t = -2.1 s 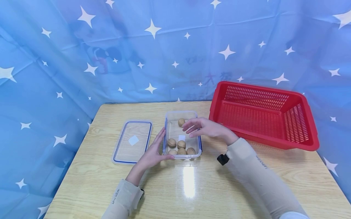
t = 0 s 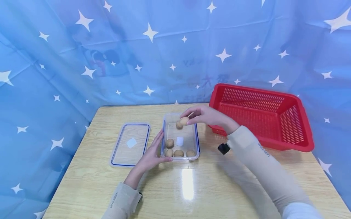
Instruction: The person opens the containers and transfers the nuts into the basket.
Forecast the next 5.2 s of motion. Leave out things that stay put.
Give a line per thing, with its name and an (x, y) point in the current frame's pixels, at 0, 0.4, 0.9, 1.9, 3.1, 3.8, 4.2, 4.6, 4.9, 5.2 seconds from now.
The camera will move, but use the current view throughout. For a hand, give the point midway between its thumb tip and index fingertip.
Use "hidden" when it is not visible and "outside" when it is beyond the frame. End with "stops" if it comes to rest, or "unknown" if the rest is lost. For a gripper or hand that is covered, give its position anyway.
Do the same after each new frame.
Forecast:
walnut: (184, 121) (207, 95) (225, 88) (223, 116) stops
right hand: (188, 120) (211, 94) (230, 87) (229, 115) (231, 102) (221, 104) (213, 108) (202, 115) (193, 122) (188, 128)

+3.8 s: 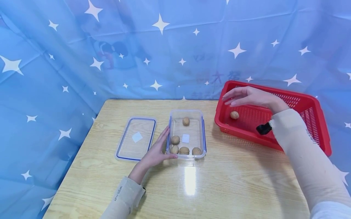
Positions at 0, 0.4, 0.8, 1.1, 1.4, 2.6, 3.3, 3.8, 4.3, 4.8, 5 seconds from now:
walnut: (175, 140) (175, 140) (175, 140) (175, 140) (175, 140) (175, 143) (175, 144) (175, 139) (177, 130) (185, 116) (192, 106)
right hand: (233, 103) (223, 106) (212, 113) (202, 120) (196, 126) (179, 143) (179, 144) (179, 138) (180, 129) (189, 115) (197, 106)

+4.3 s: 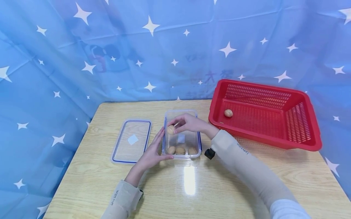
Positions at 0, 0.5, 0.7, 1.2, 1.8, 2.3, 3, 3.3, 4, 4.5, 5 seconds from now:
walnut: (171, 130) (178, 116) (185, 106) (206, 90) (226, 91) (227, 99) (225, 107) (221, 110) stops
right hand: (175, 129) (182, 115) (190, 105) (210, 88) (232, 90) (233, 99) (231, 105) (232, 104) (235, 94) (223, 89) (206, 97)

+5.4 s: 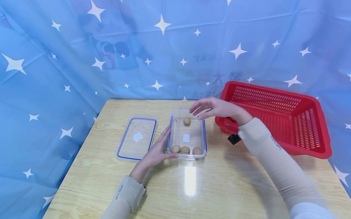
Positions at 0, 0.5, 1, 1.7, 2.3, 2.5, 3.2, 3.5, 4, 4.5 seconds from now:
walnut: (176, 149) (176, 149) (175, 151) (176, 148) (178, 140) (179, 137) (190, 119) (199, 109) (213, 96) (225, 90)
right hand: (199, 114) (185, 132) (180, 152) (179, 148) (181, 140) (182, 138) (194, 118) (203, 108) (217, 95) (229, 88)

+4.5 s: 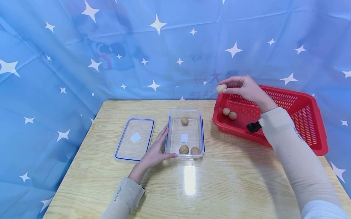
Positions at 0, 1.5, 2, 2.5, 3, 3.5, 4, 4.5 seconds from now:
walnut: (222, 89) (238, 93) (237, 100) (236, 107) (237, 110) stops
right hand: (226, 87) (243, 92) (242, 99) (241, 106) (242, 108) (243, 106) (243, 102) (240, 97)

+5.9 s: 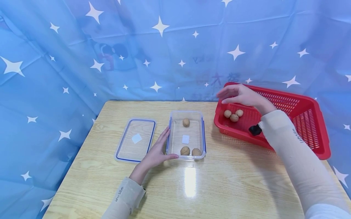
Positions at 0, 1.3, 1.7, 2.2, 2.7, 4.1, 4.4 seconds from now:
walnut: (185, 151) (185, 151) (185, 151) (185, 151) (185, 151) (179, 152) (178, 150)
right hand: (224, 99) (209, 112) (205, 119) (198, 126) (190, 138) (182, 153) (181, 151)

